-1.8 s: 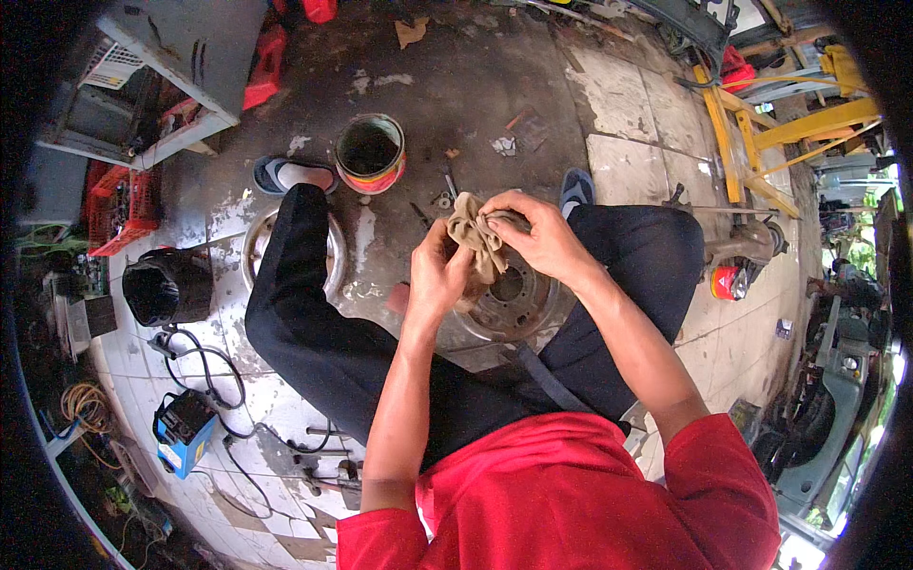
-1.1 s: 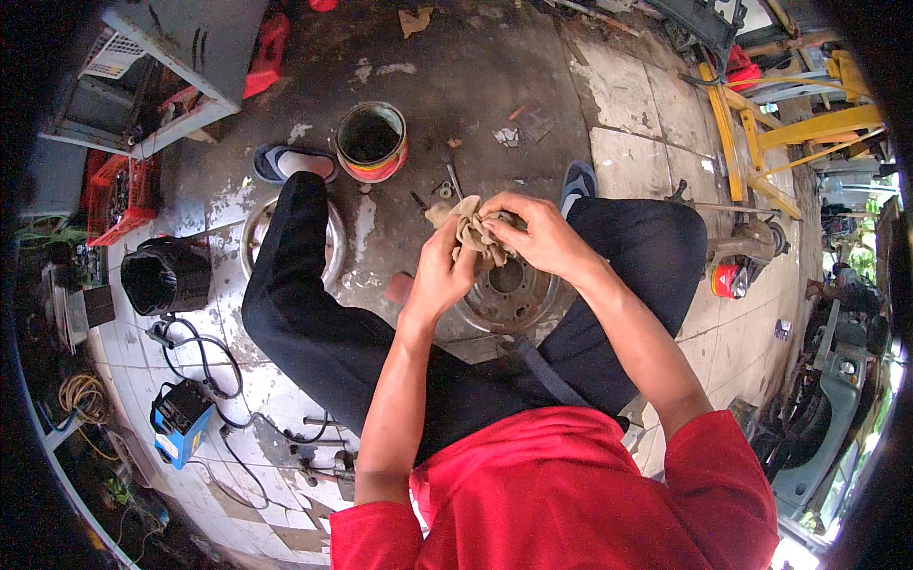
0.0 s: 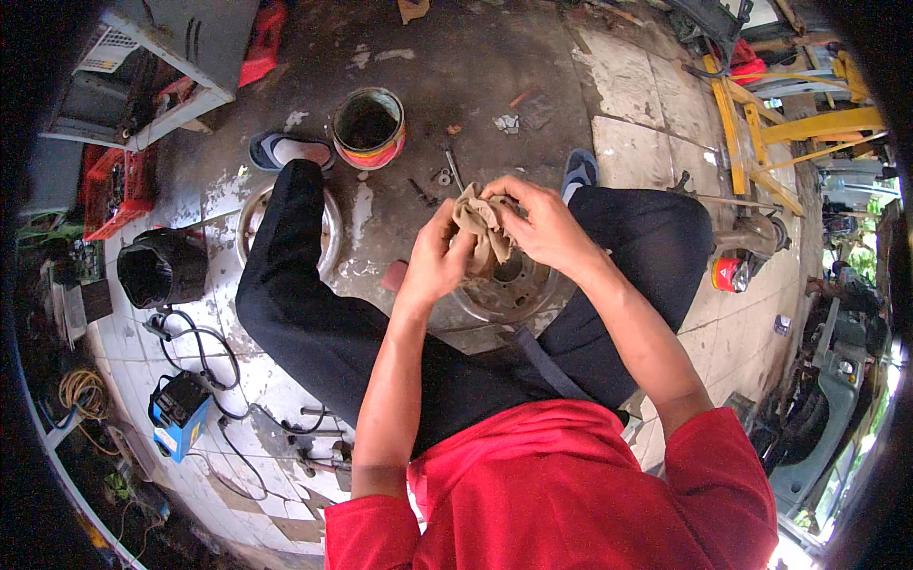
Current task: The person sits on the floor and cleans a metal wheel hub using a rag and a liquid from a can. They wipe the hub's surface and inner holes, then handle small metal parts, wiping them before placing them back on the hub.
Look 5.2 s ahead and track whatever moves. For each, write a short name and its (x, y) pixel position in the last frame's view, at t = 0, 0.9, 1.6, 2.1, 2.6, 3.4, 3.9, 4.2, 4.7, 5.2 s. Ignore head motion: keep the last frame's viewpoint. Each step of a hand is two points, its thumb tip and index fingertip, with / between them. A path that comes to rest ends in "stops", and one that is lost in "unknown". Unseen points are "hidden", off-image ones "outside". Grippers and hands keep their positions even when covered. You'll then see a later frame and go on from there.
beige rag: (481, 227) (473, 195) (481, 198) (482, 199) (482, 213) (484, 208) (477, 198) (473, 193) (470, 191) (469, 226)
left hand: (476, 225)/(474, 217) (470, 218)/(464, 203) (475, 217)/(469, 205) (474, 218)/(467, 205) (473, 222)/(468, 211) (475, 215)/(465, 207) (472, 217)/(461, 207) (469, 210)/(455, 202) (458, 206)/(450, 188) (449, 204)/(460, 193)
right hand: (496, 208)/(487, 196) (503, 199)/(495, 184) (505, 202)/(500, 183) (501, 202)/(499, 185) (496, 200)/(498, 186) (492, 206)/(501, 195) (498, 191)/(505, 180) (509, 181)/(514, 175) (502, 182)/(503, 167) (499, 205)/(493, 188)

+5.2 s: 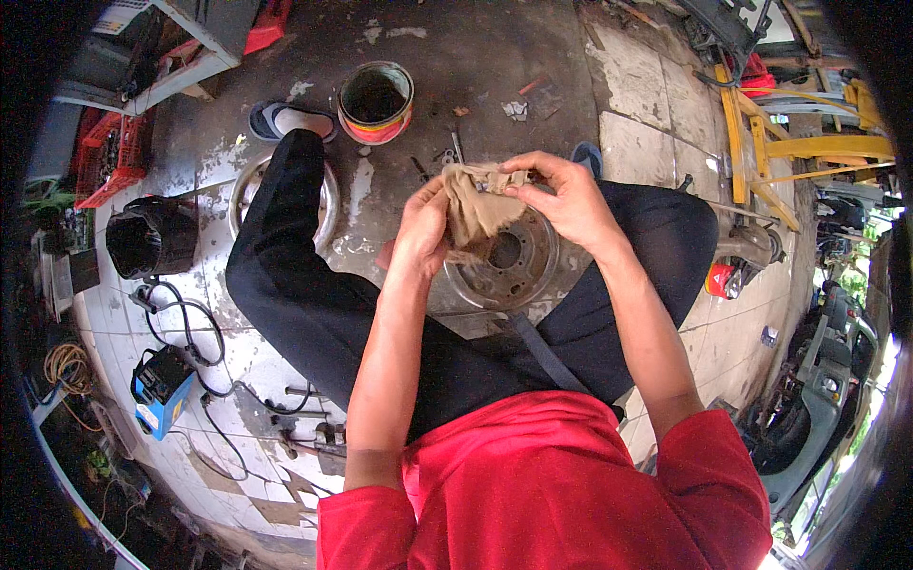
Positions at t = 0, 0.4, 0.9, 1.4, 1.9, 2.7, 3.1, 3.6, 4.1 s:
beige rag: (476, 207) (465, 178) (482, 182) (488, 200) (443, 157) stops
threaded metal stud with nut and washer: (519, 177) (511, 172) (463, 168) (457, 170) (504, 180) stops
left hand: (456, 183)/(469, 173) (484, 187)/(484, 169) (449, 177)/(457, 154) (435, 175)/(440, 153) (482, 193)/(481, 166) (482, 196)/(480, 172) (483, 196)/(482, 175) (485, 196)/(484, 177) (489, 200)/(489, 181)
right hand: (510, 187)/(505, 169) (505, 182)/(507, 162) (534, 157)/(537, 146) (532, 186)/(528, 163) (519, 195)/(526, 165) (514, 195)/(521, 174) stops

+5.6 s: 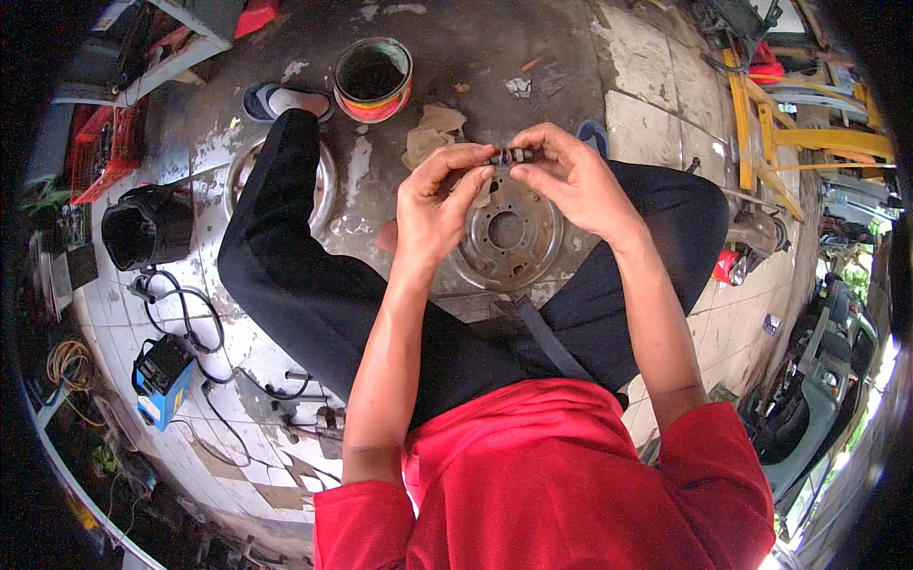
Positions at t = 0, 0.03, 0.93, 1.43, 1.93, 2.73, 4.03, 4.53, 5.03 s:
threaded metal stud with nut and washer: (508, 157) (508, 157) (499, 147) (488, 161) stops
left hand: (488, 173)/(487, 154) (488, 173)/(486, 154) (480, 161)/(477, 138) (492, 173)/(484, 150) (497, 177)/(486, 147) (495, 176)/(486, 150) stops

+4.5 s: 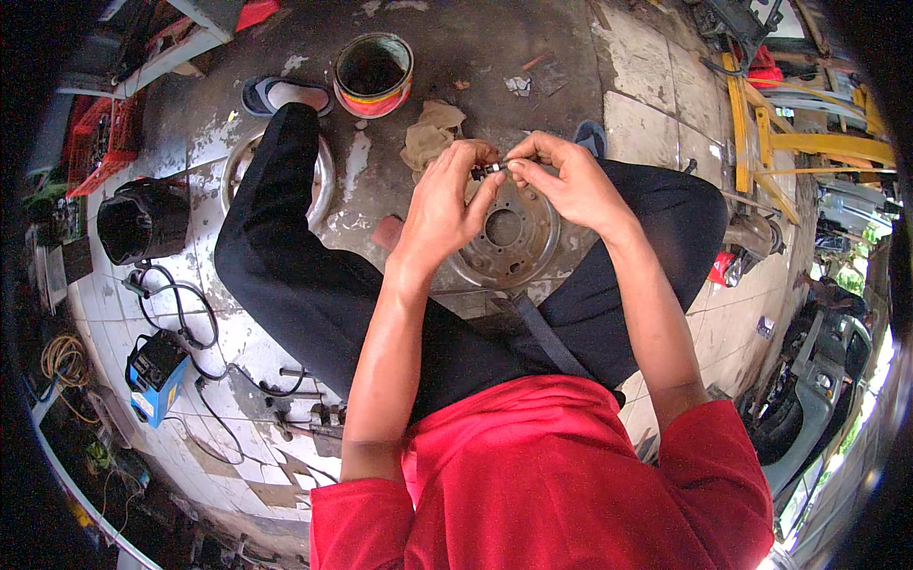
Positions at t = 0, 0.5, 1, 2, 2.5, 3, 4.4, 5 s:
threaded metal stud with nut and washer: (494, 168) (494, 169) (496, 166) (501, 164) (500, 165) (489, 172) (494, 184) (487, 198)
left hand: (501, 179)/(486, 155) (499, 176)/(485, 156) (497, 178)/(486, 161) (497, 177)/(487, 163) (498, 176)/(485, 159) (492, 177)/(482, 166) (496, 196)/(484, 194) (488, 206)/(490, 221)
right hand: (512, 167)/(511, 164) (514, 165)/(512, 163) (512, 167)/(512, 165) (512, 167)/(511, 162) (510, 169)/(511, 163) (508, 168)/(509, 164) (506, 196)/(506, 189) (510, 207)/(500, 202)

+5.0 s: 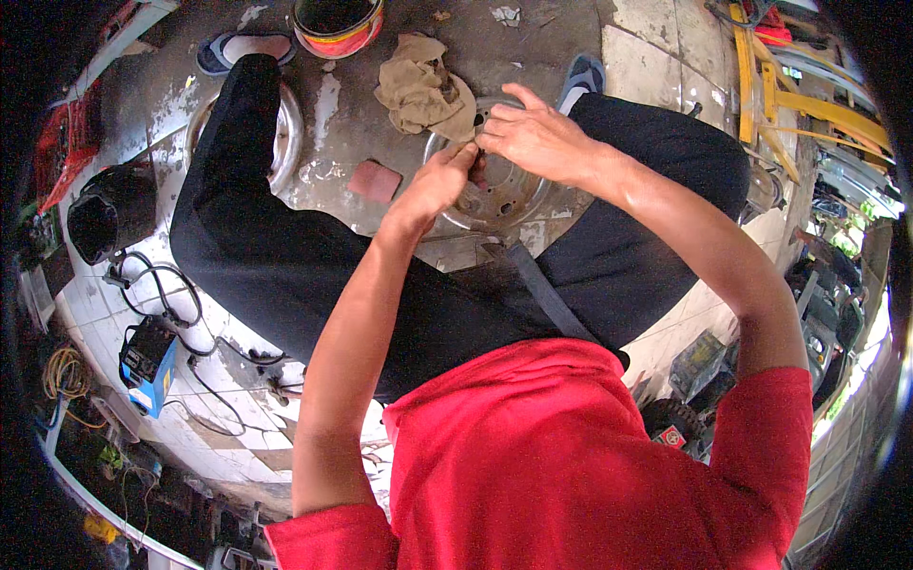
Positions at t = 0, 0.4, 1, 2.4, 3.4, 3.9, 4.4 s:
beige rag: (424, 88) (424, 88) (424, 88) (424, 88) (424, 90) (460, 44) (466, 36)
threaded metal stud with nut and washer: (475, 137) (480, 137) (476, 134) (445, 56) (481, 35) (501, 47) (519, 88)
left hand: (476, 146)/(479, 162) (483, 150)/(470, 129) (479, 145)/(472, 143) (415, 71)/(424, 65) (433, 54)/(445, 56) (474, 98)/(451, 62) (520, 116)/(482, 86)
right hand: (502, 146)/(490, 141) (501, 141)/(505, 137) (501, 140)/(489, 133) (450, 134)/(453, 116) (455, 123)/(461, 117) (519, 47)/(507, 40) (540, 87)/(534, 51)

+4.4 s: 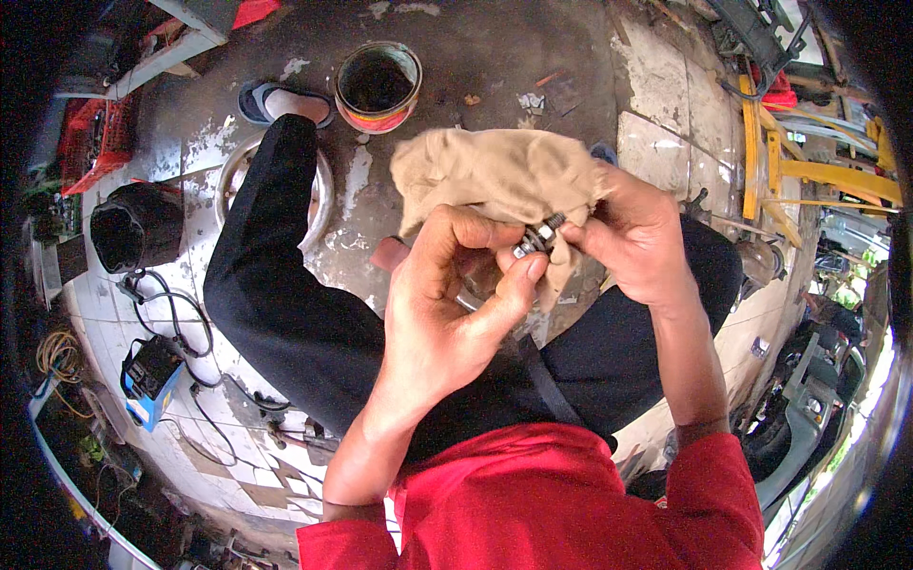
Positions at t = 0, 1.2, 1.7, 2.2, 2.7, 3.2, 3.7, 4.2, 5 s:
beige rag: (499, 178) (524, 177) (489, 193) (489, 193) (489, 193) (489, 193) (489, 193) (476, 190) (557, 89)
threaded metal stud with nut and washer: (539, 237) (547, 250) (565, 253) (570, 251) (564, 251) (501, 207) hidden hidden hidden
left hand: (537, 267)/(509, 236) (494, 282)/(497, 261) (546, 309)/(511, 270) (528, 292)/(507, 268) (529, 273)/(520, 239) (494, 218)/(485, 201) (430, 141)/(420, 139) (424, 201)/(414, 188) (416, 176)/(421, 169)
right hand: (556, 232)/(555, 199) (557, 209)/(563, 139) (580, 251)/(592, 214) (562, 279)/(572, 222) (552, 265)/(555, 225) (513, 209)/(515, 208) (504, 197)/(504, 160) (472, 226)/(470, 191) (599, 114)/(616, 117)

